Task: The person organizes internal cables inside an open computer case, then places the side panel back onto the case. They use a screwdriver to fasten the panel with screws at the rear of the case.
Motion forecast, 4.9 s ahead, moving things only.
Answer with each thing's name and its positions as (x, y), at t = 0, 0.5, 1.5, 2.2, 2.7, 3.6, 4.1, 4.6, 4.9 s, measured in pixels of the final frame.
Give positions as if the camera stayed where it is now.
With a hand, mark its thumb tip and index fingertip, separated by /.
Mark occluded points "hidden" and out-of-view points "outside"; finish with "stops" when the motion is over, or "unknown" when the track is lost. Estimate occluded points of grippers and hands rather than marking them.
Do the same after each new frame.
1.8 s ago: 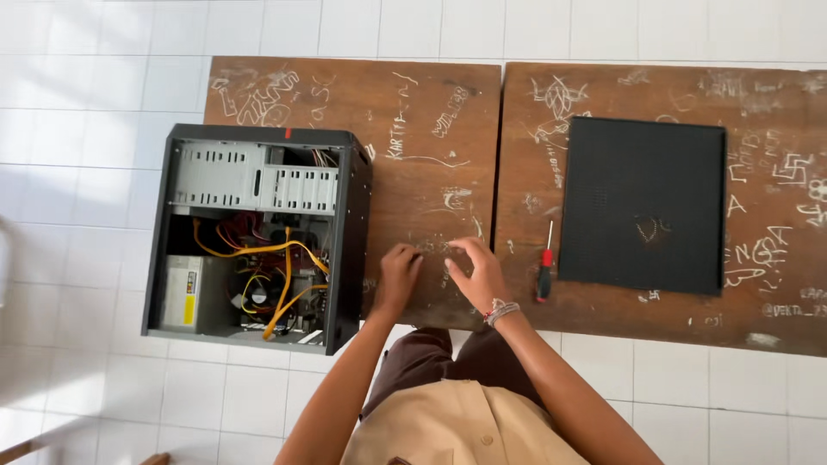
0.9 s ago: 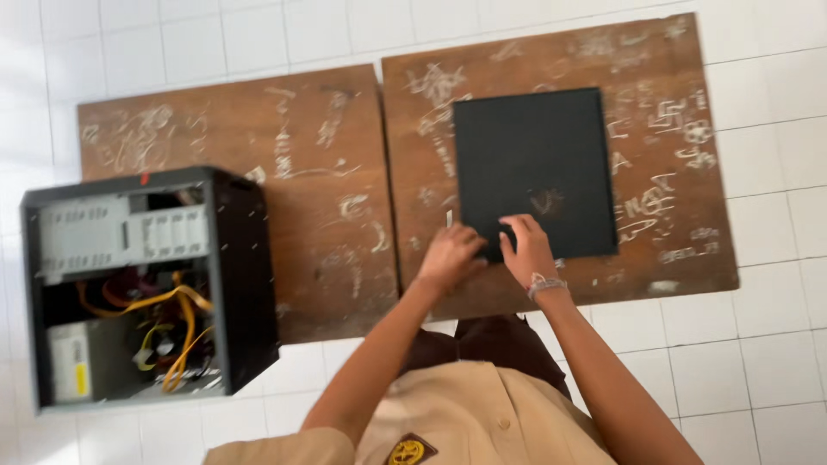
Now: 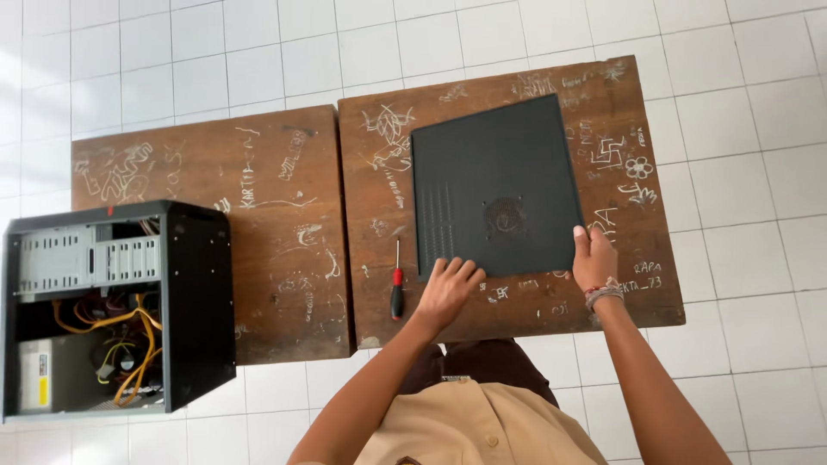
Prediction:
black vented side panel: (495, 191) (319, 209) outside (16, 325) outside outside outside outside outside
left hand: (474, 278)/(475, 281) (357, 294)/(358, 266) outside outside outside outside outside stops
right hand: (577, 229)/(581, 243) (476, 242)/(474, 251) (23, 334)/(111, 315) (133, 312)/(165, 301) (108, 328)/(147, 314) (126, 321)/(151, 304) (84, 330)/(111, 304) (100, 332)/(121, 311) (98, 331)/(117, 310)

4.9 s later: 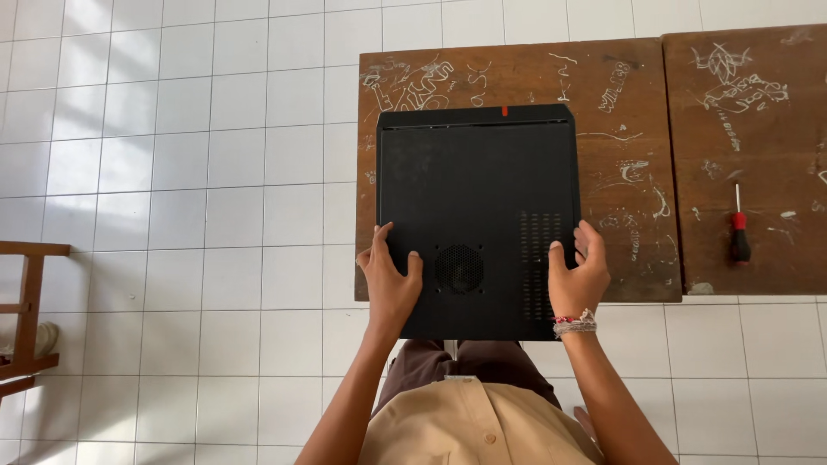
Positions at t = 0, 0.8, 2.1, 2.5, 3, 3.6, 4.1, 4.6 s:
black vented side panel: (477, 231) (476, 226) (478, 224) (479, 222) (477, 218) (473, 146) (480, 150) (497, 142)
black computer case: (477, 220) (477, 220) (477, 220) (479, 216) (477, 212) (473, 143) (479, 147) (490, 143)
left hand: (413, 257)/(390, 225) (413, 251)/(392, 222) (431, 353)/(390, 274) (421, 329)/(386, 276) (420, 325)/(387, 275) (429, 255)/(406, 204) (425, 254)/(407, 211) (426, 251)/(416, 212)
right hand: (556, 244)/(582, 223) (554, 238)/(577, 217) (526, 337)/(557, 273) (530, 333)/(567, 273) (529, 328)/(568, 269) (526, 247)/(563, 188) (643, 281)/(649, 273) (746, 243)/(771, 234)

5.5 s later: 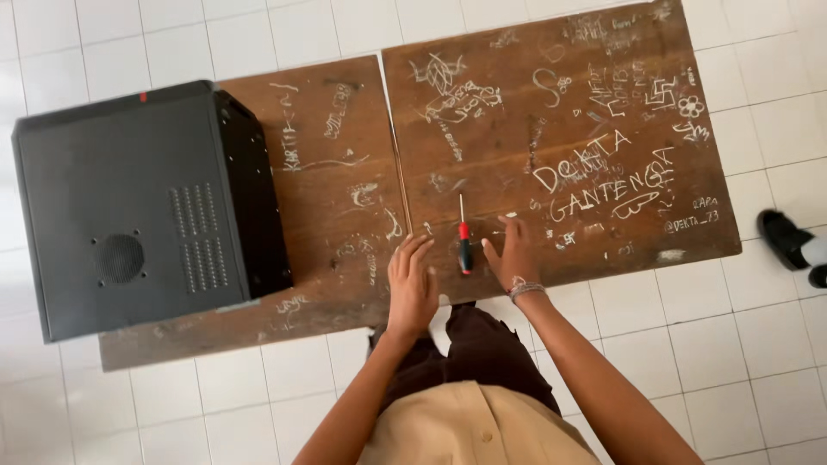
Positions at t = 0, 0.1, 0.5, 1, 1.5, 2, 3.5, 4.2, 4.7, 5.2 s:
red and black screwdriver: (464, 234) (464, 234) (499, 220) (517, 214) (496, 247) (340, 298) (140, 400) (240, 385) (290, 365) (298, 355)
small metal screw: hidden hidden hidden hidden hidden (294, 307) (114, 357) (206, 342) (283, 307) (292, 293)
left hand: (430, 272)/(433, 242) (457, 268)/(459, 237) (495, 256)/(494, 225) (430, 267)/(421, 252) (374, 262)/(372, 262) (293, 315)/(294, 307) (99, 360)/(115, 349) (197, 348)/(212, 336) (275, 309)/(283, 303) (287, 297)/(292, 295)
right hand: (485, 243)/(498, 220) (492, 243)/(505, 219) (492, 237)/(508, 226) (513, 241)/(520, 221) (489, 272)/(499, 256) (330, 323)/(343, 303) (136, 413)/(146, 399) (240, 397)/(247, 393) (287, 377)/(292, 375) (296, 366)/(300, 364)

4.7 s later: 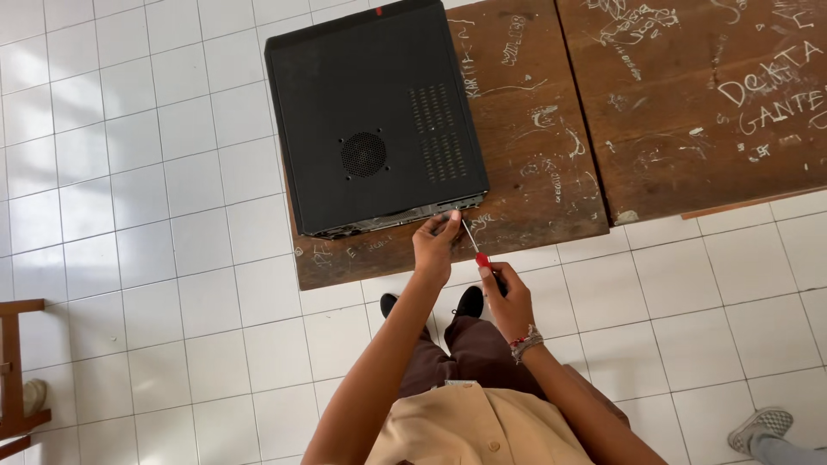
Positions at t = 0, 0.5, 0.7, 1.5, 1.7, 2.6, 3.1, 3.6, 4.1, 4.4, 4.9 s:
left hand: (458, 212)/(455, 212) (465, 204)/(461, 207) (463, 203)/(461, 207) (465, 205)/(462, 205) (463, 205)/(460, 206) (484, 217)/(480, 216) (486, 215)/(477, 216) (481, 223)/(480, 220) stops
right hand: (485, 267)/(479, 273) (494, 257)/(488, 262) (493, 257)/(486, 262) (493, 259)/(485, 260) (483, 268)/(498, 265) (497, 261)/(480, 271) (488, 269)/(484, 276) (478, 271)/(482, 274) (493, 267)/(481, 275) (477, 280)/(497, 274) (498, 265)/(481, 277)

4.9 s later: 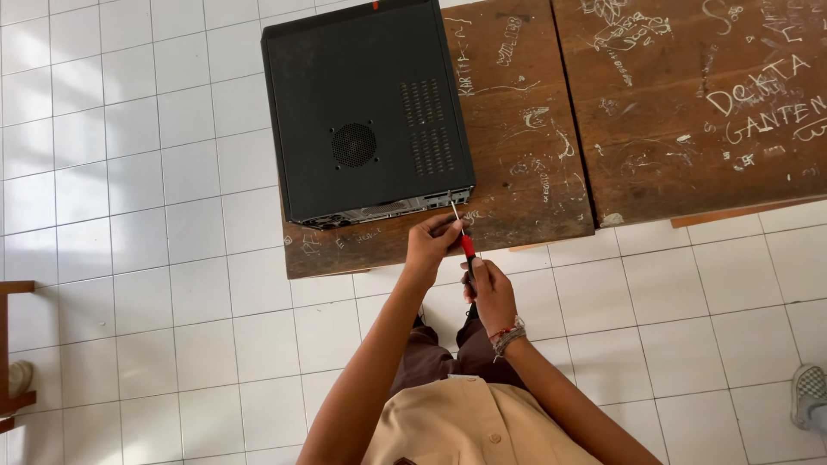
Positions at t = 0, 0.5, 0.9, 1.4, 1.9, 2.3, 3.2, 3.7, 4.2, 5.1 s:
right hand: (477, 258)/(461, 269) (463, 265)/(475, 270) (477, 261)/(464, 264) (471, 260)/(468, 267) (463, 263)/(477, 269) (473, 259)/(461, 272) (481, 252)/(459, 268) (474, 257)/(470, 269) (454, 268)/(476, 269) (470, 257)/(480, 259)

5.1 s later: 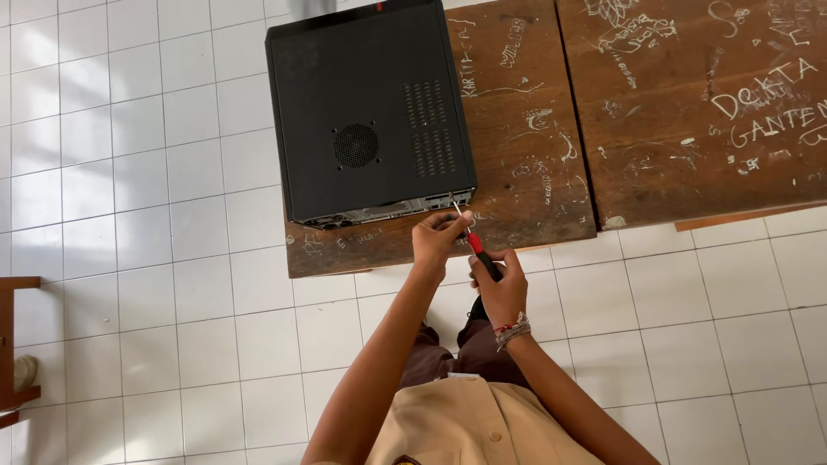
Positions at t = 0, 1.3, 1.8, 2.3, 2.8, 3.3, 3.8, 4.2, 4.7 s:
red and black screwdriver: (476, 243) (469, 243) (511, 248) (553, 219) (631, 180) (664, 171) (666, 159) (686, 152) (584, 184)
small metal screw: hidden hidden hidden hidden hidden (522, 181) (558, 161) (655, 115) (556, 136)
left hand: (473, 214)/(462, 215) (471, 215)/(459, 217) (521, 220)/(508, 219) (562, 188)/(549, 184) (631, 157)/(619, 153) (530, 182)/(516, 182) (566, 164)/(563, 163) (658, 119)/(648, 116) (554, 143)/(554, 133)
right hand: (472, 259)/(482, 260) (465, 257)/(470, 265) (503, 262)/(509, 265) (546, 227)/(545, 233) (630, 188)/(625, 195) (662, 180)/(657, 183) (664, 172)/(661, 176) (685, 165)/(676, 168) (578, 197)/(575, 200)

